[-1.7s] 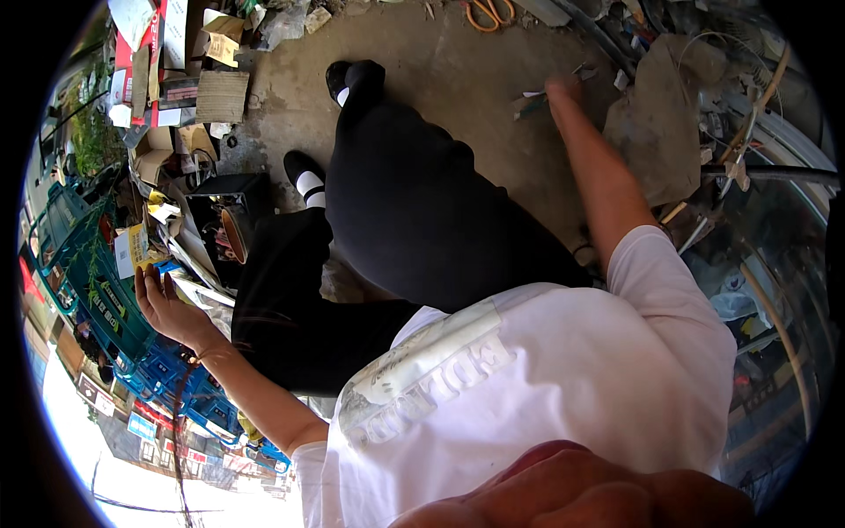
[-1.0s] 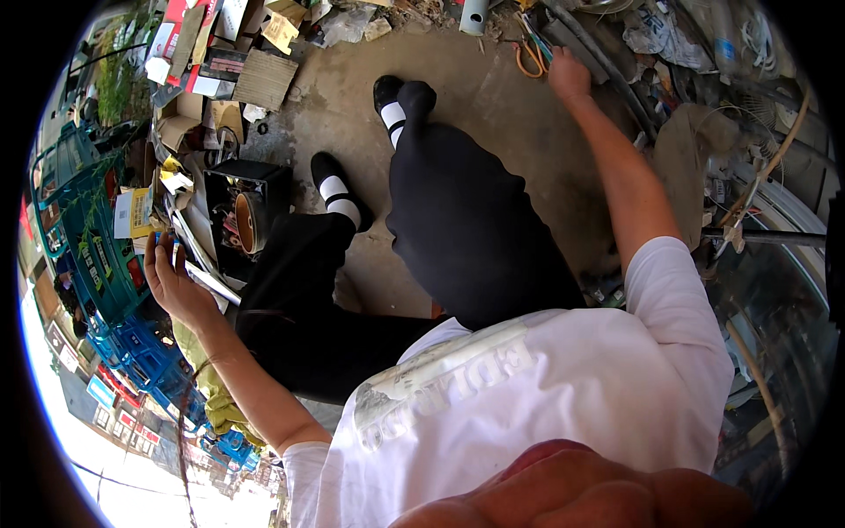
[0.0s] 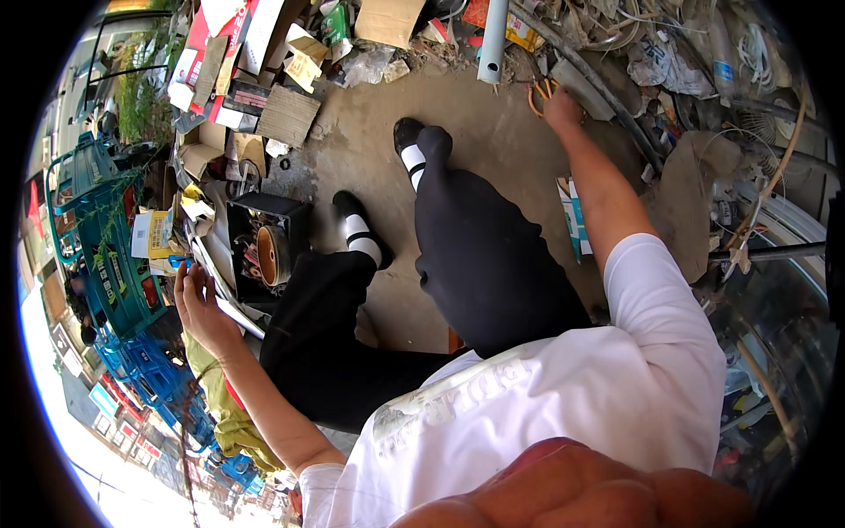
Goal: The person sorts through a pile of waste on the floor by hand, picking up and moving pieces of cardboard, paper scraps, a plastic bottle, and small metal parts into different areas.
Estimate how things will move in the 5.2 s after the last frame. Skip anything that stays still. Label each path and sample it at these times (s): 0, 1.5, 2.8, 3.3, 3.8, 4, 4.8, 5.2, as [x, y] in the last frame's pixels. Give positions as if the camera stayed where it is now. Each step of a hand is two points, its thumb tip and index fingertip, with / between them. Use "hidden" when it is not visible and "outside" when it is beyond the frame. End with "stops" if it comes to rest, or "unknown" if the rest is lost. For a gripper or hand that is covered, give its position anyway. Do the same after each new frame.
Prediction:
teal and white flattened carton: [574, 218] [574, 218] [516, 200] [487, 133] [536, 121] [578, 145] [593, 229] [593, 239]
orange-handled scissors: [541, 94] hidden hidden [596, 249] [596, 249] [596, 249] hidden hidden
left hand: [184, 282]/[182, 265] [179, 256]/[181, 236] [188, 260]/[192, 240] [182, 270]/[185, 248] [180, 275]/[182, 254] [179, 269]/[182, 248] [170, 254]/[176, 236] [155, 281]/[157, 259]
right hand: [552, 100]/[561, 92] [598, 237]/[612, 234] [545, 199]/[540, 191] [520, 134]/[518, 129] [557, 132]/[558, 126] [586, 170]/[592, 161] [589, 245]/[596, 234] [584, 244]/[590, 236]

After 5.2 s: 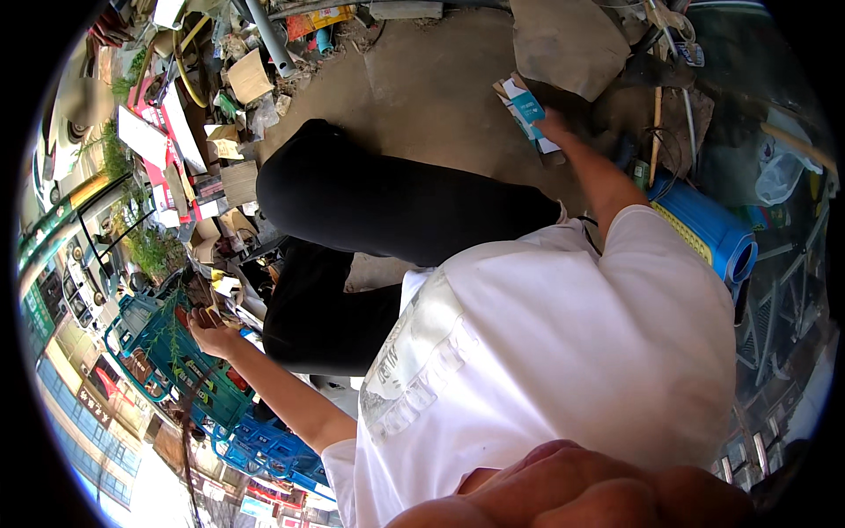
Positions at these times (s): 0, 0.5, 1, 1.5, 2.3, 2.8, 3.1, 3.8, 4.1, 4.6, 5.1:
teal and white flattened carton: [526, 110] [576, 103] [550, 109] [511, 99] [448, 154] [394, 206] [394, 206] hidden hidden hidden hidden
bubble wrap bag of scraps: hidden [373, 383] [373, 383] [373, 383] [359, 367] [364, 378] [369, 352] [359, 361] [366, 362] [356, 369] [356, 369]
left hand: [190, 321]/[190, 310] [261, 418]/[262, 412] [293, 395]/[294, 387] [312, 374]/[313, 366] [354, 340]/[353, 334] [389, 334]/[364, 341] [388, 301]/[371, 296] [356, 355]/[342, 354] [368, 342]/[349, 342] [363, 292]/[362, 290] [365, 272]/[362, 274]
right hand: [537, 122]/[541, 112] [565, 96]/[572, 85] [549, 97]/[550, 94] [514, 113]/[513, 111] [419, 73]/[422, 69] [196, 179]/[200, 166] [244, 220]/[242, 215] [248, 174]/[251, 169] [249, 179]/[250, 173] [243, 190]/[243, 186] [246, 137]/[247, 133]

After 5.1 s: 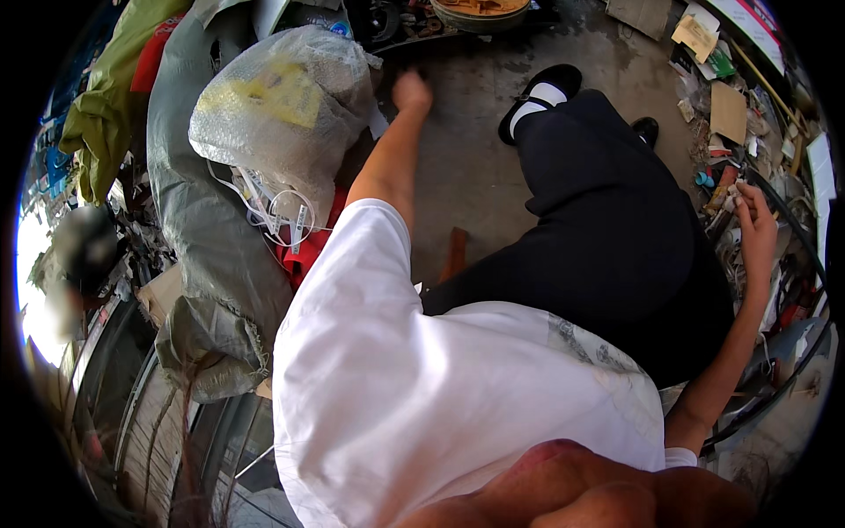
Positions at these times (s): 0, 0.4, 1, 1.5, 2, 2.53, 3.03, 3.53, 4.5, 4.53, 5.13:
black crate of metal parts: [456, 18] [456, 18] [456, 18] [456, 18] [456, 18] [444, 4] [486, 40] [481, 36] [470, 73] [456, 78] [422, 109]
left hand: [423, 82]/[416, 74] [420, 48]/[415, 47] [412, 56]/[411, 56] [430, 71]/[428, 77] [390, 70]/[367, 50] [414, 44]/[408, 42] [519, 91]/[516, 88] [381, 51]/[378, 43] [405, 157]/[400, 144] [400, 161]/[395, 148] [391, 202]/[376, 191]

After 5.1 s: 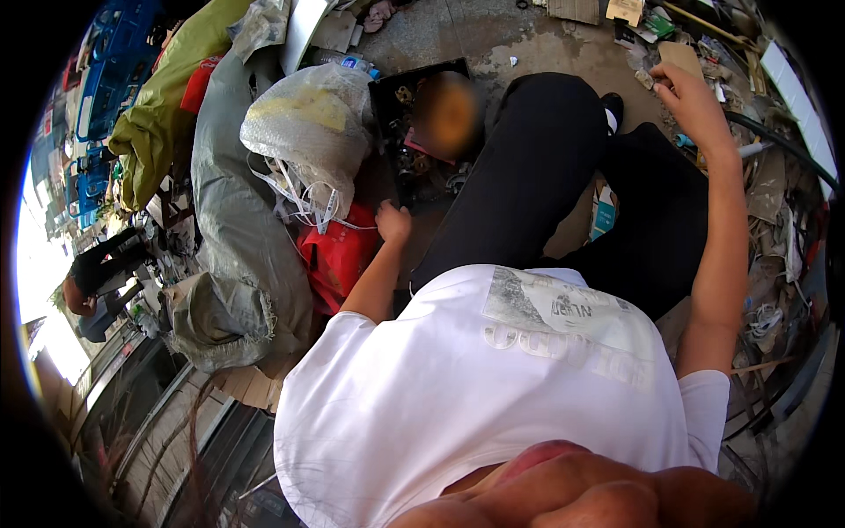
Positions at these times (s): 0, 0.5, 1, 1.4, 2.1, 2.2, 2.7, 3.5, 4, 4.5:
black crate of metal parts: [425, 135] [430, 84] stops
left hand: [402, 209]/[389, 201] [405, 65]/[390, 53] outside outside [500, 4]/[498, 2] [509, 3]/[509, 0] [508, 15]/[506, 10] outside outside [396, 78]/[389, 83]
right hand: [661, 83]/[657, 71] [683, 86]/[678, 76] [678, 110]/[675, 104] [665, 113]/[665, 112] [701, 144]/[698, 129] [699, 146]/[696, 130] [700, 144]/[696, 128] [700, 146]/[693, 126] [703, 141]/[696, 122] [695, 139]/[689, 123]

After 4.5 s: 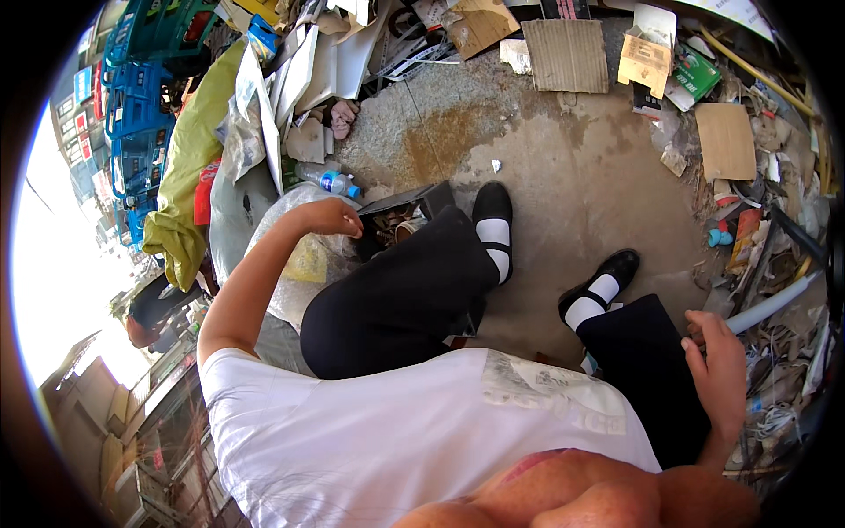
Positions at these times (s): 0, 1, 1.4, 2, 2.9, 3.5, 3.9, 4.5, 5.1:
rusty curved metal part: [405, 24] [403, 27] [388, 20] [348, 249] hidden hidden hidden hidden hidden
left hand: [358, 232]/[357, 229] [398, 31]/[398, 32] [379, 32]/[377, 33] [329, 249]/[333, 249] [616, 413]/[659, 310] [598, 232]/[639, 171] [586, 221]/[597, 172] [293, 364]/[257, 298] [208, 346]/[208, 305]
right hand: [692, 344]/[695, 316] [714, 313]/[714, 287] [715, 321]/[715, 294] [682, 356]/[693, 337] [634, 345]/[637, 335] [664, 319]/[673, 303] [633, 298]/[643, 279] [596, 375]/[611, 329] [719, 242]/[715, 191]

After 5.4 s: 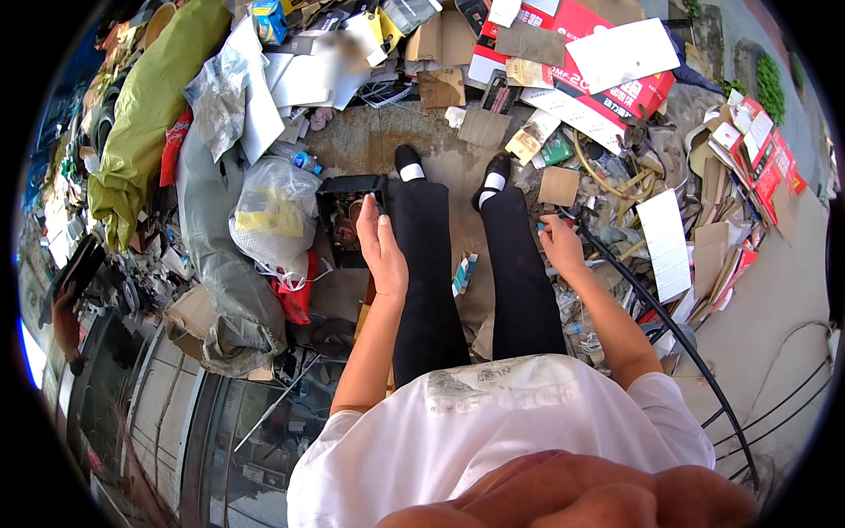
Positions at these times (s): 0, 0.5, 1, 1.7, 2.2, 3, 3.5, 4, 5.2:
gray corrugated cardboard piece: [483, 128] [483, 128] [483, 128] [486, 118] [547, 50] [561, 43] stops
black box with pink print: [498, 94] [498, 94] [498, 94] [491, 72] [569, 23] [534, 43] stops
left hand: [382, 217]/[369, 197] [359, 175]/[355, 160] [400, 109]/[393, 103] [396, 60]/[396, 57] [395, 82]/[393, 78] [392, 90]/[396, 85] [396, 90]/[395, 88] [390, 76]/[390, 67] [395, 82]/[392, 81]
right hand: [543, 233]/[546, 220] [516, 187]/[519, 176] [497, 125]/[517, 113] [497, 102]/[497, 84] [557, 47]/[573, 32] [511, 91]/[494, 73] [519, 90]/[500, 72] [522, 91]/[503, 73] [525, 95]/[506, 76]

